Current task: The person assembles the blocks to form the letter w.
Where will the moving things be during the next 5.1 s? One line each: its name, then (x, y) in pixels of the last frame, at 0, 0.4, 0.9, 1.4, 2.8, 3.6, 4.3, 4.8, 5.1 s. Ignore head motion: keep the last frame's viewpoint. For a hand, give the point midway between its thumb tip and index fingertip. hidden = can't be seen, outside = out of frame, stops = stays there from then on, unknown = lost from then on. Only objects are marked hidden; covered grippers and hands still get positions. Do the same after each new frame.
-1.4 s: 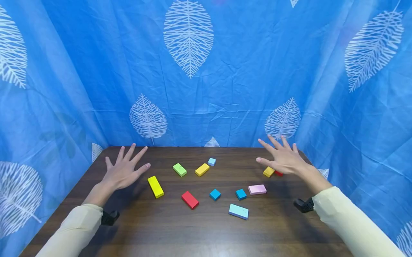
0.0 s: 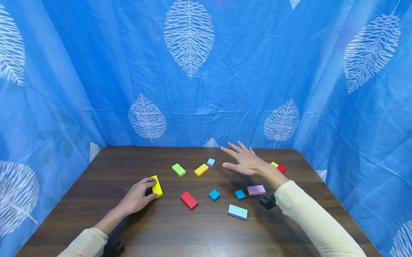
long yellow block: (157, 186) (159, 187) (164, 186) stops
light green block: (178, 170) (178, 170) (178, 170) (178, 170) (177, 171) (170, 168) (166, 169) stops
left hand: (157, 190) (160, 191) (165, 190) stops
right hand: (223, 156) (215, 159) (204, 161) (191, 164) (179, 171) (171, 169) (168, 169) stops

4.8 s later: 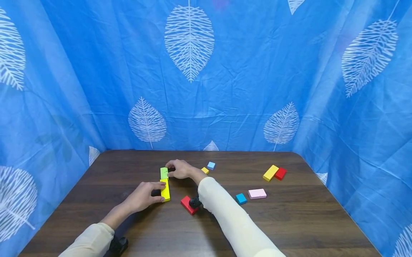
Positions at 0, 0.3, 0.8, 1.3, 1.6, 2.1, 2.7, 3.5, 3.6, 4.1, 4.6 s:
left hand: (165, 195) (165, 195) (166, 194) (167, 195) (166, 194) (167, 194) (168, 195) (166, 181) (166, 181) stops
right hand: (167, 172) (166, 172) (165, 172) (164, 173) (164, 173) (164, 173) (169, 166) (182, 163) (184, 163) (193, 170) (206, 176)

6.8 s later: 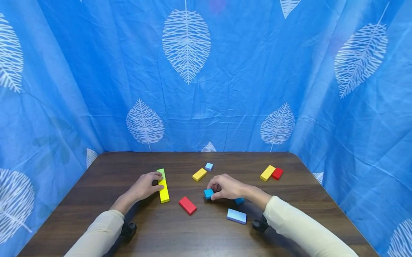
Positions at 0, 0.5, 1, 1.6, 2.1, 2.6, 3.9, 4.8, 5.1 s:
teal square block: (209, 193) (198, 193) (182, 196) (173, 201) (173, 203) stops
right hand: (210, 197) (199, 197) (184, 200) (174, 205) (174, 207) (173, 208) (172, 208) (180, 200) (186, 197)

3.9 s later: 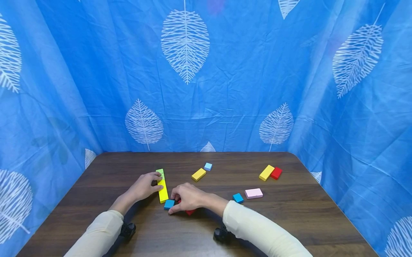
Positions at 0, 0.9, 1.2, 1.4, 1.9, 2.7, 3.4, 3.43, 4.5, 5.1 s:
red rectangular block: (190, 212) (190, 212) (190, 212) (190, 212) (190, 212) (186, 206) (186, 204) (186, 204) (180, 194) (179, 192)
right hand: (171, 208) (179, 200) (185, 197) (189, 197) (194, 203) (186, 206) (186, 206) (186, 205) (180, 196) (179, 194)

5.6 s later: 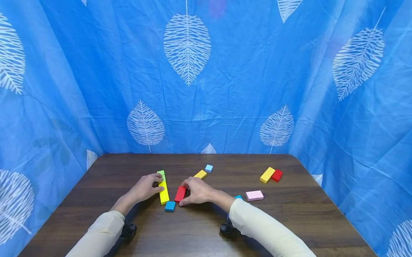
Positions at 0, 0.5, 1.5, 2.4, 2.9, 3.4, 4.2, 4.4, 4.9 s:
right hand: (181, 197) (181, 198) (181, 198) (185, 192) (192, 184) (198, 178) (198, 178) (198, 179) (194, 180)

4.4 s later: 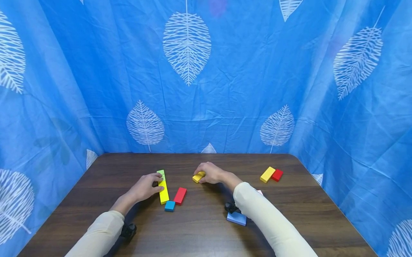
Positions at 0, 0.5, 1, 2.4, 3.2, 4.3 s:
golden yellow block: (198, 176) (196, 177) (189, 180) (185, 183) stops
right hand: (197, 179) (194, 180) (187, 183) (185, 186) (184, 187) (187, 181)

